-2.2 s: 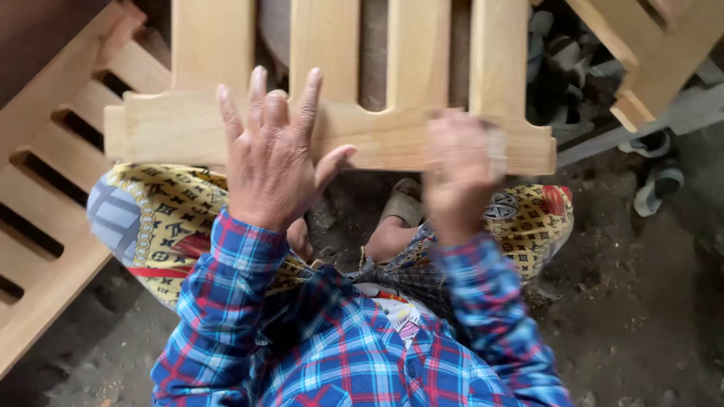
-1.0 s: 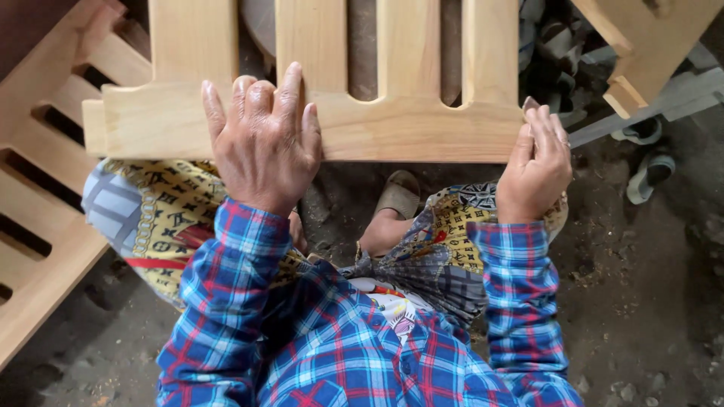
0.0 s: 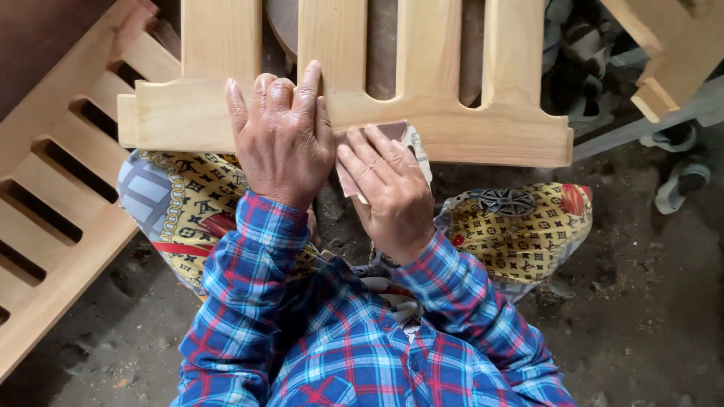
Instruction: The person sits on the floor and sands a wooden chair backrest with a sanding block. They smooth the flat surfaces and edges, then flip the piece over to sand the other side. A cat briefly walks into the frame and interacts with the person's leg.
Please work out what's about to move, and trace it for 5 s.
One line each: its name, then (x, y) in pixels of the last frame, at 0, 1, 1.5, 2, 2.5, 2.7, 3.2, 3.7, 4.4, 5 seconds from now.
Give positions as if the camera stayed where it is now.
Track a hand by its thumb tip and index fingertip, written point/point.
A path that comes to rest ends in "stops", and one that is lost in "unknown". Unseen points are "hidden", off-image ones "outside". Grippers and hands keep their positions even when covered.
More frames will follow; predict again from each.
sandpaper sanding block: (380, 156) (546, 111) (409, 153) (455, 143) (544, 132) (480, 149) (575, 141) (568, 122) (393, 144) (492, 141)
right hand: (341, 172)/(338, 146) (542, 127)/(541, 111) (374, 169)/(369, 145) (414, 149)/(406, 124) (545, 149)/(543, 135) (451, 153)/(442, 136) (582, 134)/(581, 133) (571, 136)/(571, 123) (358, 161)/(353, 136) (456, 141)/(458, 122)

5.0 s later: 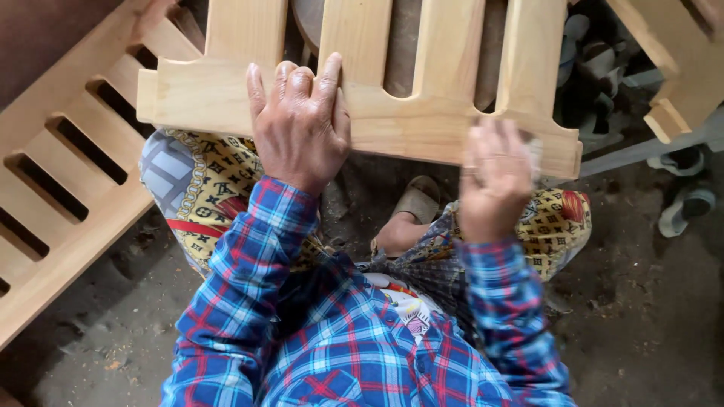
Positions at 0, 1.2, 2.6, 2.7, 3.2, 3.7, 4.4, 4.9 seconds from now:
wooden chair backrest with three slots: (373, 68) (407, 39) (422, 36) (415, 42) (419, 42) (419, 48) (426, 49) (430, 46)
sandpaper sanding block: (507, 147) (402, 115) (229, 53) (357, 99) (165, 26) (355, 93) (398, 125) (470, 163)
left hand: (339, 92)/(334, 55) (391, 144)/(416, 105) (261, 75)/(266, 40) (382, 116)/(393, 94) (215, 44)/(206, 12) (367, 106)/(396, 94) (401, 159)/(419, 120) (476, 190)/(494, 159)
right hand: (472, 144)/(475, 126) (491, 175)/(516, 128) (467, 189)/(525, 125) (468, 190)/(526, 127) (468, 190)/(528, 129) (468, 186)/(529, 128) (469, 185)/(531, 130) (491, 170)/(534, 126)

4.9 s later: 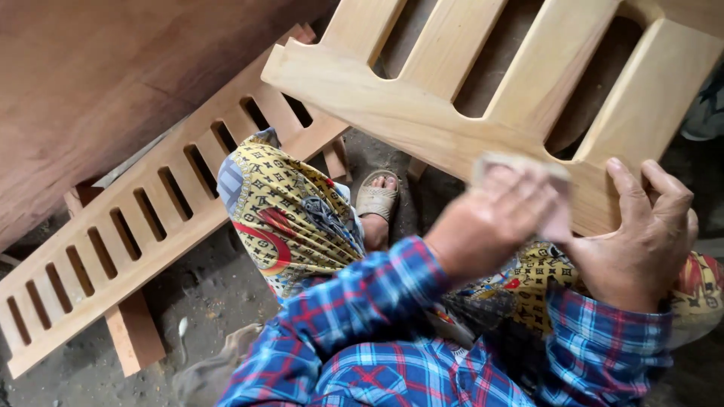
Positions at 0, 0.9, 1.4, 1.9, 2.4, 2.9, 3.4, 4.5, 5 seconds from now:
wooden chair backrest with three slots: (493, 77) (498, 68) (512, 51) (514, 50) (518, 48) (522, 52) (527, 52) (520, 52) (512, 57)
sandpaper sanding block: (525, 194) (520, 184) (442, 119) (564, 13) (514, 128) (544, 89) outside (486, 142) (532, 30)
left hand: (527, 225)/(553, 195) (512, 221)/(545, 191) (441, 142)/(471, 116) (566, 35)/(578, 38) (510, 158)/(547, 135) (546, 127)/(564, 116) (597, 13)/(602, 15) (480, 173)/(517, 151) (530, 47)/(559, 33)
right hand: (556, 208)/(612, 165) (558, 216)/(612, 166) (535, 219)/(610, 165) (538, 221)/(611, 168) (534, 218)/(604, 169) (530, 222)/(606, 170) (535, 218)/(609, 169) (534, 224)/(605, 169) (530, 226)/(608, 173)

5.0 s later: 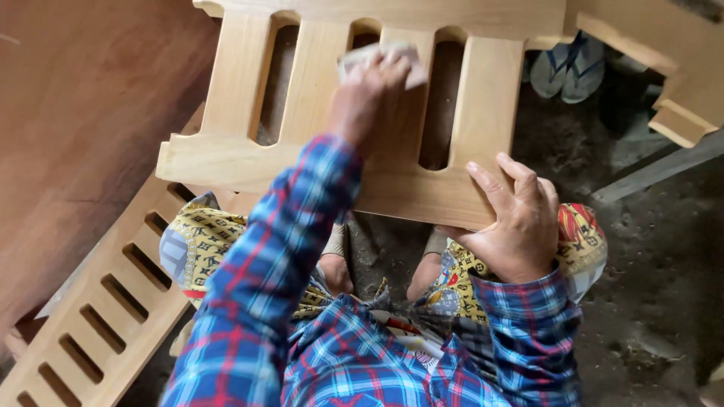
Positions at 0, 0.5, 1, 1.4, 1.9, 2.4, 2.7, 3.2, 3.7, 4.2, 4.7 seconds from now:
wooden chair backrest with three slots: (356, 102) (316, 116) (296, 126) (306, 112) (294, 113) (300, 113) (300, 112) (301, 109) (306, 108) stops
sandpaper sanding block: (382, 68) (387, 221) (520, 160) (401, 141) (420, 82) (372, 138) (445, 121) (470, 44) (452, 166) (473, 103) (463, 51)
left hand: (387, 80)/(403, 65) (391, 233)/(402, 218) (383, 245)/(360, 187) (368, 235)/(365, 186) (366, 219)/(363, 188) (373, 221)/(366, 188) (372, 219)/(366, 186) (376, 219)/(369, 184) (375, 218)/(368, 185) (376, 219)/(367, 186) (360, 212)/(364, 184)
right hand: (436, 229)/(472, 168) (407, 245)/(433, 176) (505, 158)/(537, 130) (398, 163)/(393, 152) (409, 98)/(414, 85) (375, 157)/(373, 147) (455, 161)/(439, 124) (463, 77)/(456, 53) (437, 199)/(437, 170) (460, 137)/(452, 110) (456, 80)/(453, 65)

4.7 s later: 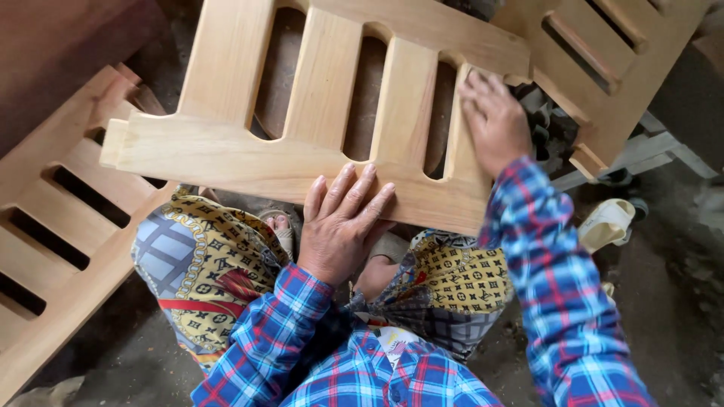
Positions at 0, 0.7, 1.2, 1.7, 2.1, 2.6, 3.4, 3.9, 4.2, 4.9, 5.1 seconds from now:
wooden chair backrest with three slots: (348, 104) (348, 106) (348, 107) (357, 108) (357, 111) (366, 124) (382, 115) (390, 106) stops
sandpaper sanding block: (473, 77) (460, 126) (466, 156) (490, 81) (428, 184) (364, 208) (347, 39) (324, 148) (341, 24) (323, 47) (332, 43)
left hand: (380, 214)/(391, 187) (393, 219)/(395, 187) (394, 222)/(394, 188) (383, 215)/(395, 191) (405, 233)/(397, 182) (358, 208)/(366, 192) (358, 62)/(367, 62) (331, 177)/(348, 156) (366, 43)/(359, 43) (343, 73)/(355, 56) (353, 72)/(357, 53)
right hand: (465, 101)/(458, 87) (458, 156)/(441, 138) (457, 186)/(447, 165) (486, 102)/(483, 86) (434, 217)/(416, 192) (389, 237)/(384, 185) (387, 225)/(397, 185) (392, 226)/(400, 186) (393, 226)/(401, 185) (390, 225)/(397, 181) (396, 222)/(412, 173)

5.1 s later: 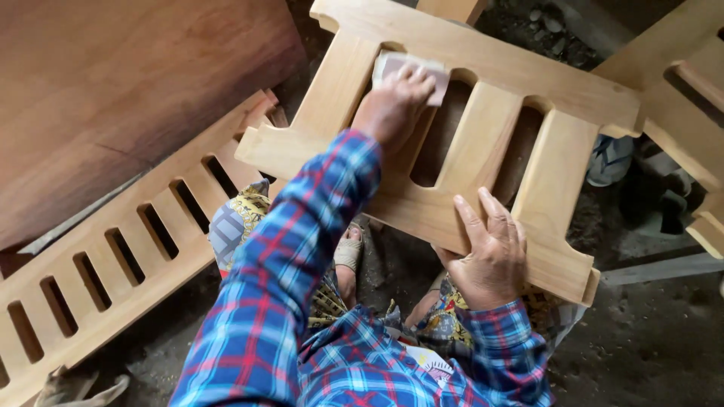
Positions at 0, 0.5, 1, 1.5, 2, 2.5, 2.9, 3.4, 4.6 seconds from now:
wooden chair backrest with three slots: (441, 138) (445, 141) (459, 168) (458, 167) (458, 167) (446, 183) (447, 188) (447, 187) (446, 194)
sandpaper sanding block: (411, 79) (344, 147) (353, 119) (341, 185) (366, 79) (360, 133) (466, 108) (394, 59) (288, 68)
left hand: (425, 104)/(431, 88) (347, 174)/(373, 149) (352, 138)/(374, 131) (333, 213)/(362, 196) (371, 97)/(381, 96) (367, 150)/(380, 136) (492, 123)/(489, 123) (408, 76)/(425, 68) (286, 60)/(294, 76)
right hand: (437, 245)/(457, 199) (461, 252)/(473, 204) (489, 284)/(500, 234) (492, 283)/(498, 231) (491, 279)/(497, 231) (473, 303)/(472, 249) (445, 307)/(459, 254) (449, 313)/(461, 256) (529, 295)/(575, 251)

